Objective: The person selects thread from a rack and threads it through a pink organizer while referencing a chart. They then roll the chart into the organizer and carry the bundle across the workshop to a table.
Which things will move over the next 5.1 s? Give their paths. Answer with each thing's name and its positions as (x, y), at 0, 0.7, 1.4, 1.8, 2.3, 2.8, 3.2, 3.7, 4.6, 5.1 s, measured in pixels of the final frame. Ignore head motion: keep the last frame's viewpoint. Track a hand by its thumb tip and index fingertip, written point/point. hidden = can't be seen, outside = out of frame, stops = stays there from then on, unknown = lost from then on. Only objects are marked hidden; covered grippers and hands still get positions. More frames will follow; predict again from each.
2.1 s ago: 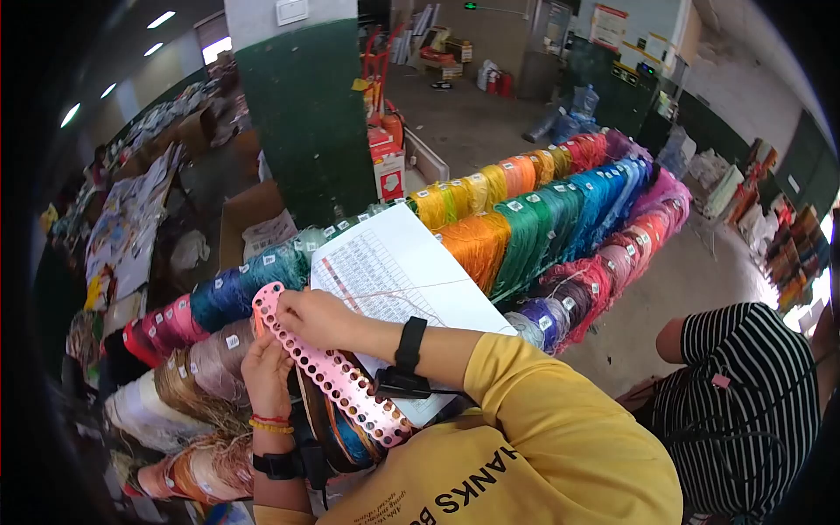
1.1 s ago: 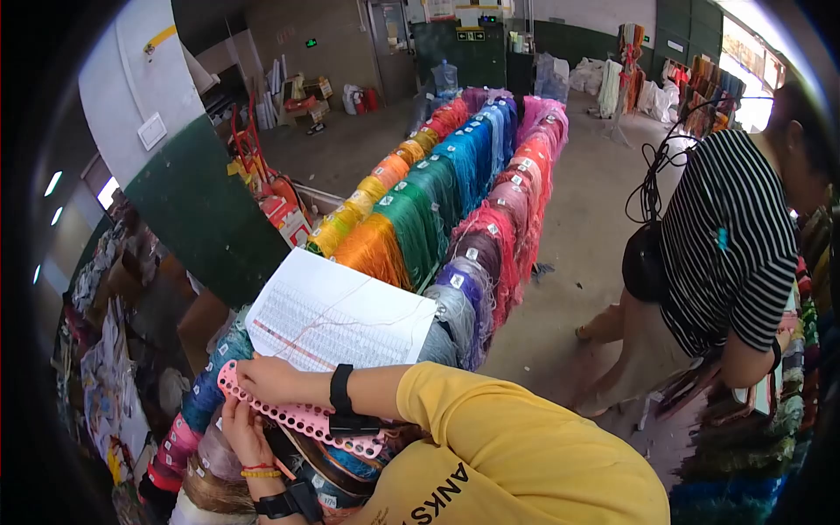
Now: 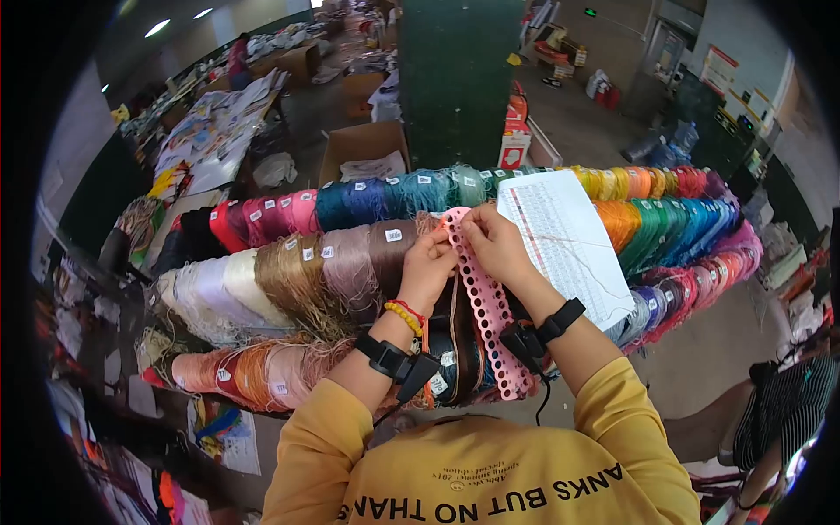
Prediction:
pale pink thread strand: (558, 241) (542, 243) (421, 249) (346, 296) (400, 283) (377, 291) (546, 244) (539, 239) (422, 256) (373, 288)
left hand: (458, 252)/(452, 234) (437, 247)/(440, 248) (390, 250)/(391, 262) (197, 324)/(200, 310) (352, 324)/(371, 286) (292, 307)/(299, 295) (453, 257)/(460, 252) (452, 250)/(456, 244) (394, 261)/(405, 259) (317, 323)/(308, 320)
right hand: (467, 226)/(468, 223) (467, 243)/(468, 238) (461, 279)/(472, 238) (461, 279)/(466, 246) (414, 338)/(413, 334) (773, 170)/(773, 161) (480, 238)/(478, 240) (463, 242)/(464, 237) (464, 289)/(472, 251) (484, 288)/(491, 256)

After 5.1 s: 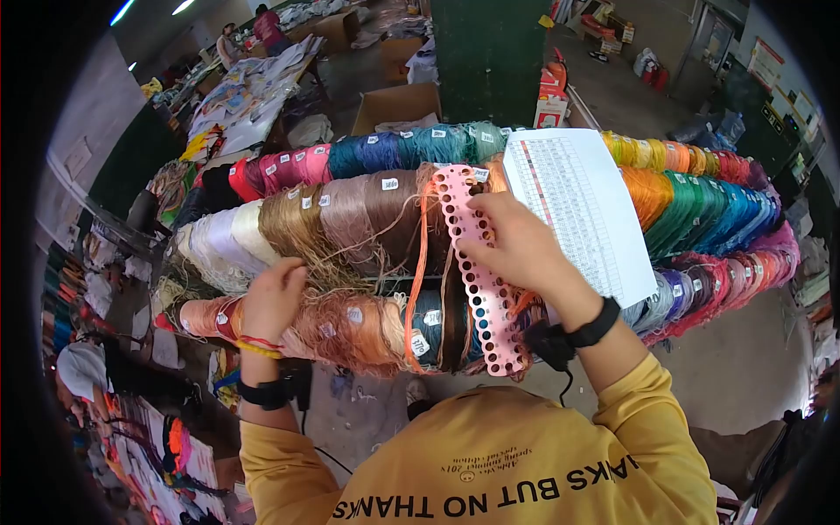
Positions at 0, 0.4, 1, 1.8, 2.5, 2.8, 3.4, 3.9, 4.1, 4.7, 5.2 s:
pink perforated thread organizer: (479, 270) (482, 269) (485, 267) (484, 267) (483, 267) (461, 273) (445, 260) (399, 285) (409, 278) stops
left hand: (299, 269)/(293, 267) (443, 242)/(445, 242) (454, 229)/(457, 236) (453, 230)/(456, 238) (457, 240)/(462, 242) (447, 248)/(450, 256) (470, 236)/(444, 250) (404, 272)/(410, 283) (417, 264)/(422, 275) stops
right hand: (469, 243)/(481, 208) (633, 274)/(630, 265) (591, 336)/(575, 307) (611, 327)/(603, 294) (711, 264)/(710, 262) (757, 183)/(757, 182) (711, 149)/(708, 148) (684, 146)/(682, 144) (677, 144)/(677, 142) (663, 142)/(662, 142) (664, 143)/(663, 143)

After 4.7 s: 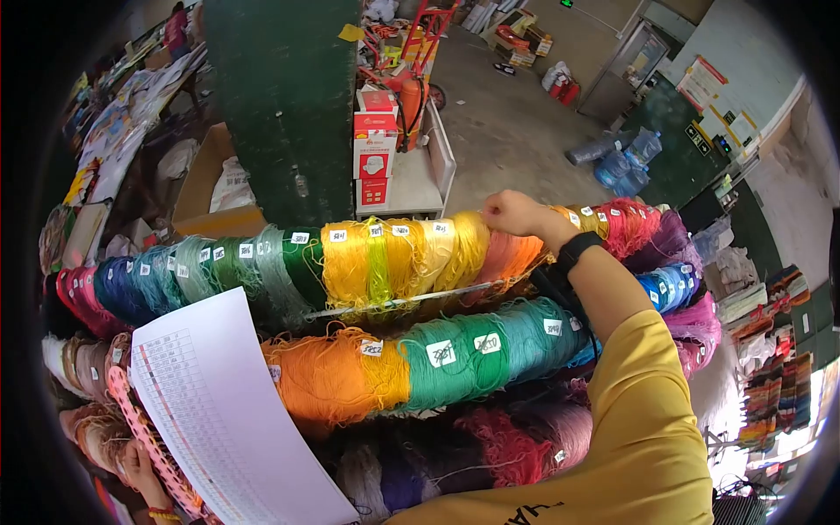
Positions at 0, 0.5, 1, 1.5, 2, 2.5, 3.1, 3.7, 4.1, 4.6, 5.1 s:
pink perforated thread organizer: (150, 440) (149, 440) (150, 441) (156, 443) (155, 446) (163, 458) (155, 474) (164, 465) (147, 475) (156, 471) (156, 473)
yellow thread strand: hidden hidden hidden hidden (490, 212) (622, 154) (173, 392) (171, 364) (146, 362) (129, 395) (110, 426)
left hand: (136, 441)/(143, 452) (137, 442)/(144, 451) (139, 442)/(146, 447) (139, 444)/(146, 449) (140, 444)/(148, 449) (137, 446)/(140, 440) (133, 443)/(136, 431) (127, 414)/(131, 405) (87, 430)/(88, 423) (82, 423)/(86, 425) unknown

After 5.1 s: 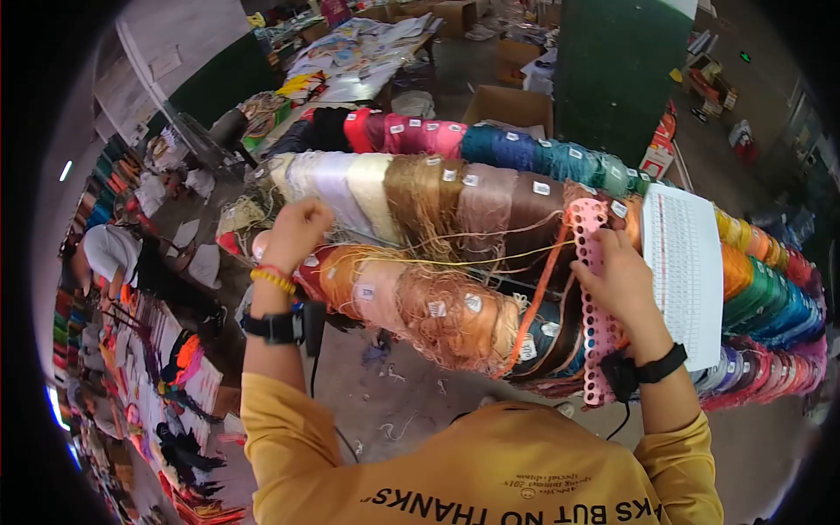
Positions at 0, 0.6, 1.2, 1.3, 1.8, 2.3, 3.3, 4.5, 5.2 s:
white thread strand: hidden hidden hidden hidden hidden hidden (366, 195) (481, 223) (660, 250)
left hand: (327, 217)/(325, 217) (359, 165)/(354, 168) (348, 176)/(354, 179) (347, 176)/(353, 179) (361, 177)/(357, 181) (358, 184)/(360, 188) (370, 190)/(367, 196) (447, 229)/(451, 224) (577, 254)/(579, 254)
right hand: (583, 265)/(602, 239) (770, 253)/(771, 237) (735, 270)/(737, 252) (715, 267)/(718, 251) (666, 269)/(669, 249) (638, 270)/(637, 250) (533, 278)/(524, 252) (509, 227)/(515, 232) (746, 238)/(743, 223)

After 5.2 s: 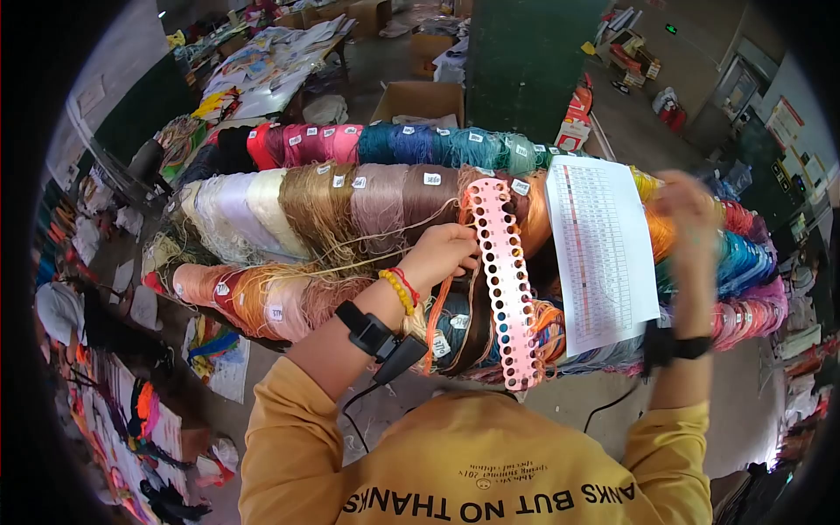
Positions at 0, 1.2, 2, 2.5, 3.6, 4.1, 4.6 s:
white thread strand: (564, 223) (480, 227) (480, 238) (400, 217) (377, 246) stops
left hand: (474, 241)/(479, 240) (452, 223)/(461, 222) (459, 234)/(466, 239) (304, 207)/(315, 214) (487, 238)/(482, 251) stops
right hand: (666, 197)/(661, 181) (499, 229)/(499, 221) (497, 245)/(500, 238) (485, 260)/(498, 230) (605, 366)/(591, 335) (620, 361)/(611, 327) (617, 361)/(610, 326)

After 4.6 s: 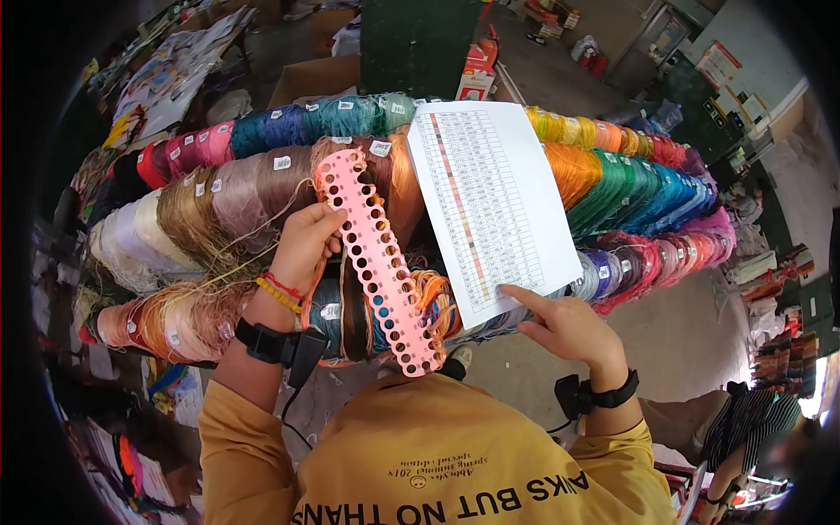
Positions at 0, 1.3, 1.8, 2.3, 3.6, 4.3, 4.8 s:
pink perforated thread organizer: (379, 262) (363, 248) (362, 238) (370, 244) (334, 241) (334, 241) (361, 282)
orange thread strand: hidden hidden hidden (621, 125) (545, 259) (823, 245) (563, 258)
left hand: (343, 212)/(343, 223) (332, 220)/(337, 224) (336, 214)/(341, 217) (339, 212)/(343, 209) (317, 347)/(332, 334) (354, 291)/(370, 292) (323, 267)/(332, 254)
right hand: (527, 327)/(511, 288) (636, 134)/(635, 132) (617, 129)/(617, 128) (620, 127)/(621, 128) (318, 386)/(307, 356) unknown

